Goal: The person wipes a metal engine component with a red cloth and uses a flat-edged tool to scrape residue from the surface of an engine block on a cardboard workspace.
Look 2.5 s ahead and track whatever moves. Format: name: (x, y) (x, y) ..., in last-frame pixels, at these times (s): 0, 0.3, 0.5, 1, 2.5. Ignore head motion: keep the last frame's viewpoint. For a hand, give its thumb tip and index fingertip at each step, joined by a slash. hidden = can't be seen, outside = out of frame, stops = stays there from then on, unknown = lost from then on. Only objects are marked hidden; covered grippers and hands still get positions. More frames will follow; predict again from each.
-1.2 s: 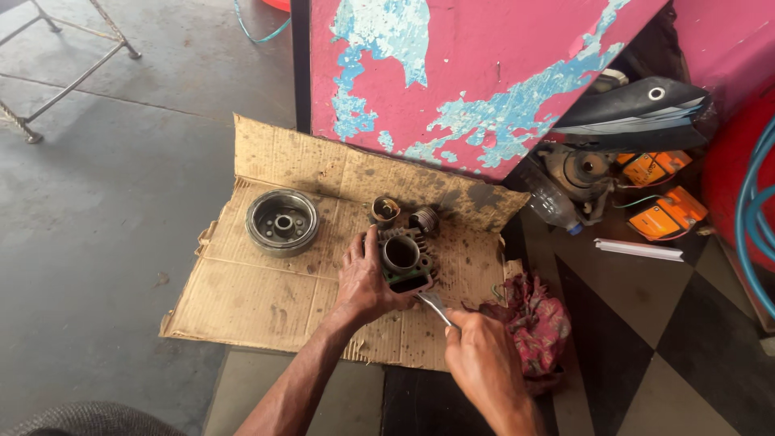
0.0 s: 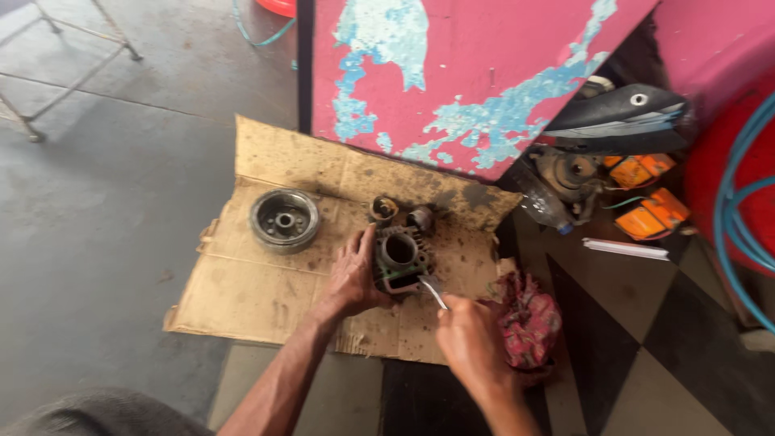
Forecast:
flat metal scraper tool: (436, 294) (457, 302) (452, 306) (440, 294) (443, 291)
left hand: (400, 308)/(366, 223) (424, 296)/(367, 232) stops
right hand: (444, 310)/(443, 302) (465, 323)/(469, 308) (459, 325)/(462, 310) (447, 310)/(449, 298) (458, 306)/(457, 296)

